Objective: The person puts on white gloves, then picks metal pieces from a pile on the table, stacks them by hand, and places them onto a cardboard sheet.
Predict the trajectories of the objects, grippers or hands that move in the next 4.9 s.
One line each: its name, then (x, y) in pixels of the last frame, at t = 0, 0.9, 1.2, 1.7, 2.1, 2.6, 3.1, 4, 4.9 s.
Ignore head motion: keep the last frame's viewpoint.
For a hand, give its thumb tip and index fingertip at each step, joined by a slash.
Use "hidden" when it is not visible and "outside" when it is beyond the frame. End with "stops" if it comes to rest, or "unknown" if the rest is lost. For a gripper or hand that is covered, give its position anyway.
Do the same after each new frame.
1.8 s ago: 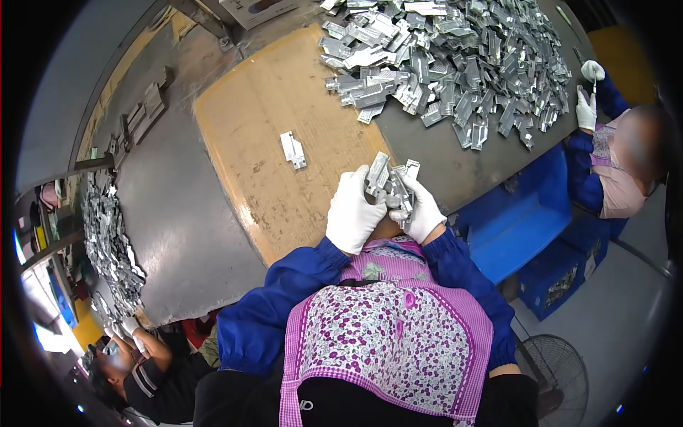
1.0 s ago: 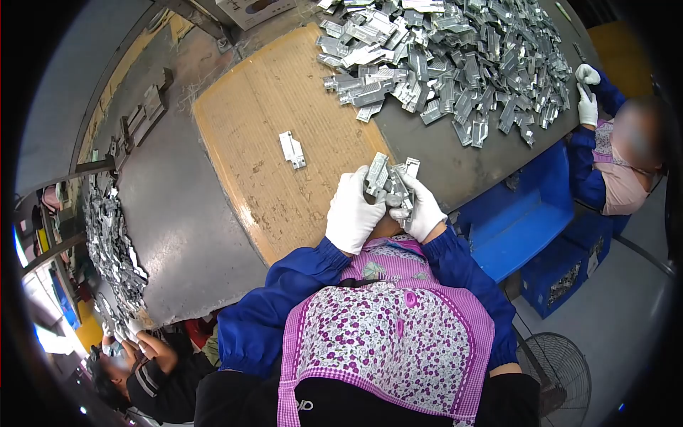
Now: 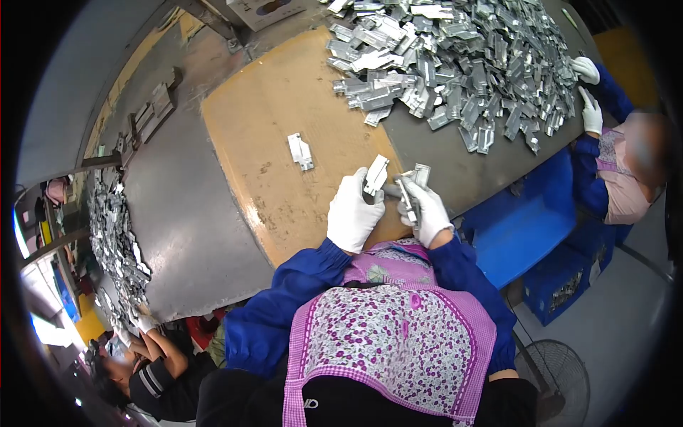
flat silver metal bracket: (376, 175) (321, 160) stops
stack of silver metal brackets: (411, 192) (469, 246) (472, 243) hidden hidden hidden hidden hidden hidden
stack of silver metal brackets: hidden hidden hidden hidden (385, 157) (410, 154) (407, 171) (375, 190) (370, 190)
left hand: (378, 191)/(363, 170) (335, 172)/(308, 152) (337, 157)/(316, 138) (381, 114)/(356, 95) (384, 172)/(375, 157) (394, 174)/(381, 152) (390, 172)/(382, 158) (373, 195)/(383, 176) (377, 204)/(361, 190)
right hand: (408, 182)/(399, 181) (464, 235)/(467, 236) (484, 219)/(486, 221) (410, 119)/(415, 104) (400, 156)/(392, 133) (412, 171)/(425, 151) (420, 168)/(426, 158) (432, 177)/(434, 170) (422, 188)/(419, 183)

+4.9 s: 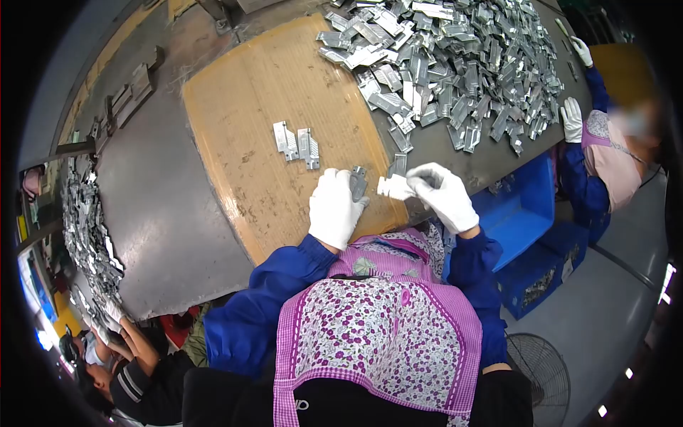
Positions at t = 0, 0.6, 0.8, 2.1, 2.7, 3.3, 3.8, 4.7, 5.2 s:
flat silver metal bracket: hidden hidden hidden hidden hidden hidden hidden (339, 177) (326, 145)
stack of silver metal brackets: (357, 183) (357, 181) (366, 186) (371, 201) (367, 203) (358, 197) (364, 195) (330, 191) (300, 198)
left hand: (363, 198)/(348, 182) (362, 194)/(342, 174) (363, 191)/(347, 181) (363, 197)/(370, 191) (369, 193)/(378, 189) (363, 190)/(372, 179) (358, 186)/(377, 178) (334, 182)/(340, 171) (301, 189)/(306, 182)
right hand: (412, 183)/(409, 178) (384, 181)/(380, 174) (397, 187)/(400, 185) (374, 209)/(378, 209) (376, 210)/(385, 211) (393, 173)/(404, 171) (413, 150)/(418, 149) (344, 178)/(354, 182) (361, 160)/(377, 158)

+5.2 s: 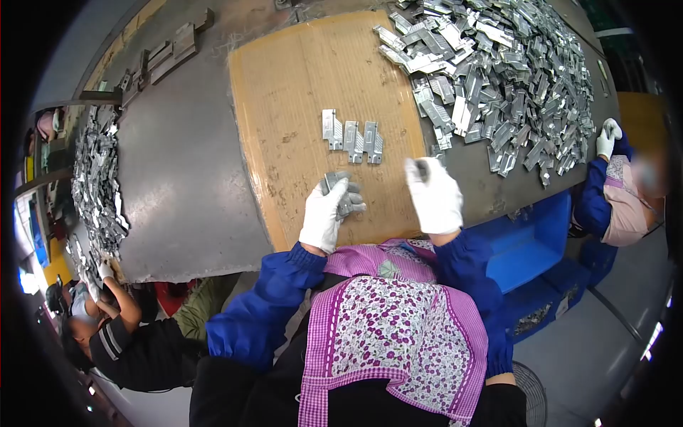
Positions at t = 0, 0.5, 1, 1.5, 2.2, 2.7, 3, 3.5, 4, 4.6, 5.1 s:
flat silver metal bracket: (332, 128) (332, 128) (332, 128) (332, 128) (332, 128) (332, 128) (332, 128) (332, 128) (332, 128) (330, 124) (299, 98)
flat silver metal bracket: (353, 142) (353, 142) (353, 142) (353, 142) (353, 142) (353, 142) (353, 142) (353, 142) (353, 142) (352, 129) (321, 96)
flat silver metal bracket: (372, 142) (372, 142) (372, 142) (372, 142) (372, 142) (372, 142) (372, 142) (372, 142) (372, 142) (373, 131) (342, 90)
stack of silver metal brackets: (338, 190) (386, 195) (413, 204) (420, 208) (478, 226) (475, 208) (473, 199) (497, 217) (508, 213) (470, 256) (471, 250)
left hand: (342, 181)/(347, 175) (385, 185)/(390, 183) (409, 199)/(415, 195) (413, 201)/(414, 199) (449, 213)/(450, 212) (457, 195)/(455, 180) (449, 182)/(450, 179) (467, 220)/(460, 216) (495, 229)/(474, 198) (396, 158)/(390, 121) (357, 103)/(330, 78)
right hand: (407, 164)/(421, 166) (423, 182)/(434, 180) (426, 201)/(431, 191) (448, 193)/(447, 183) (473, 159)/(500, 151) (481, 186)/(489, 185) (483, 202)/(475, 209) (486, 188)/(459, 194) (491, 204)/(473, 189) (477, 239)/(468, 240) (512, 219)/(512, 219)

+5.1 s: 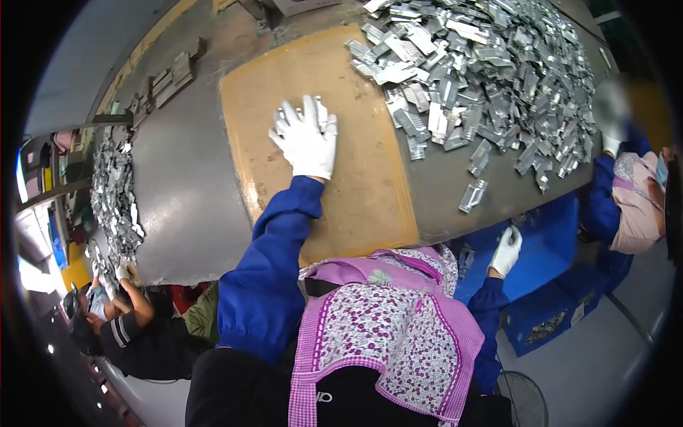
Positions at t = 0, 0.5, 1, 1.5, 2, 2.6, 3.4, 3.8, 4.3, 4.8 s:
stack of silver metal brackets: (472, 195) (477, 187) (416, 188) (405, 184) (404, 187) (405, 196) (400, 193) (395, 188) (393, 180) (380, 180)
left hand: (331, 119)/(304, 99) (437, 219)/(439, 208) (423, 183)/(433, 183) (410, 187)/(421, 175) (402, 176)/(420, 177) (410, 186)/(417, 183) (402, 187)/(414, 178) (393, 182)/(409, 173) (388, 174)/(403, 166) (380, 175)/(390, 168)
right hand: (509, 227)/(510, 226) (467, 182)/(493, 173) (444, 197)/(458, 188) (463, 163)/(488, 156) (456, 179)/(480, 166) (444, 179)/(456, 170) (430, 171)/(430, 169) (433, 132)/(446, 144) (411, 187)/(411, 196) (429, 144)/(438, 149)

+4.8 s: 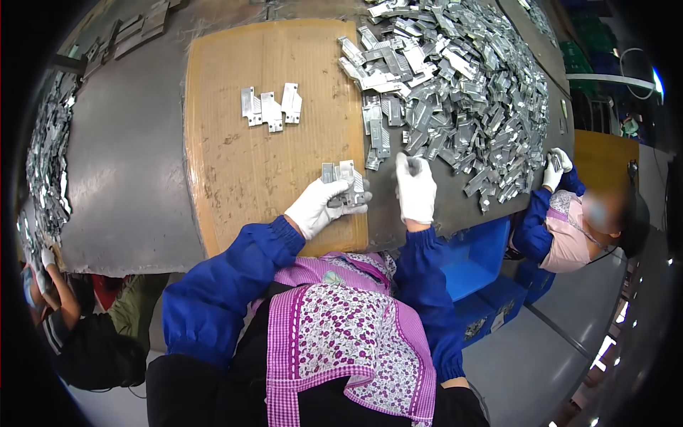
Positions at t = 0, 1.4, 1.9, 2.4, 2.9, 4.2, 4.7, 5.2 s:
stack of silver metal brackets: (344, 184) (344, 186) (346, 185) (345, 189) (343, 187) (366, 191) (421, 219) (406, 275)
left hand: (348, 180)/(356, 173) (348, 179)/(354, 178) (352, 177)/(360, 171) (351, 179)/(357, 177) (349, 176)/(354, 174) (375, 207)/(362, 174) (417, 265)/(426, 253) (403, 242)/(406, 234)
right hand: (397, 157)/(401, 162) (370, 153)/(388, 156) (383, 184)/(372, 180) (387, 142)/(393, 151) (386, 143)/(387, 142) (377, 183)/(371, 175) (435, 218)/(420, 203) (413, 266)/(409, 263)

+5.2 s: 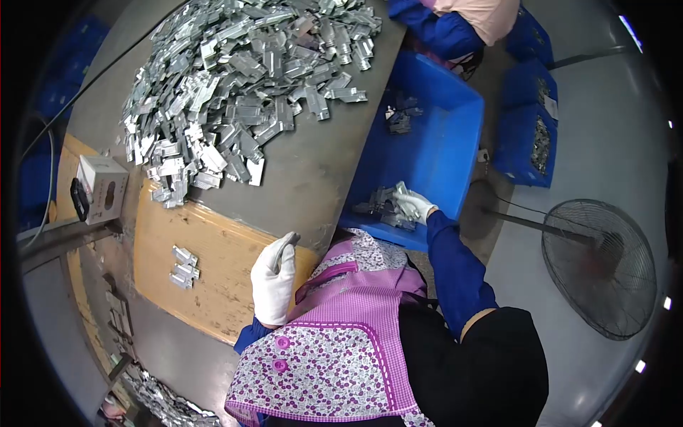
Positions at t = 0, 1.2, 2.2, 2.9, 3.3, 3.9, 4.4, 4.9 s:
stack of silver metal brackets: hidden (248, 158) (241, 264) (250, 260) (251, 259) (250, 263) (246, 265) (244, 260)
flat silver metal bracket: hidden hidden hidden hidden hidden hidden (223, 176) (244, 233)
left hand: (290, 250)/(291, 238) (268, 258)/(268, 246) (244, 268)/(251, 241) (242, 269)/(248, 240) (243, 265)/(250, 241) (243, 259)/(249, 246) (234, 264)/(241, 243) (228, 261)/(237, 242)
right hand: (397, 194)/(395, 194) (249, 170)/(253, 159) (265, 213)/(251, 188) (259, 240)/(269, 243) (259, 241)/(270, 244) (230, 169)/(241, 172) (228, 182)/(220, 162) (247, 228)/(249, 225)

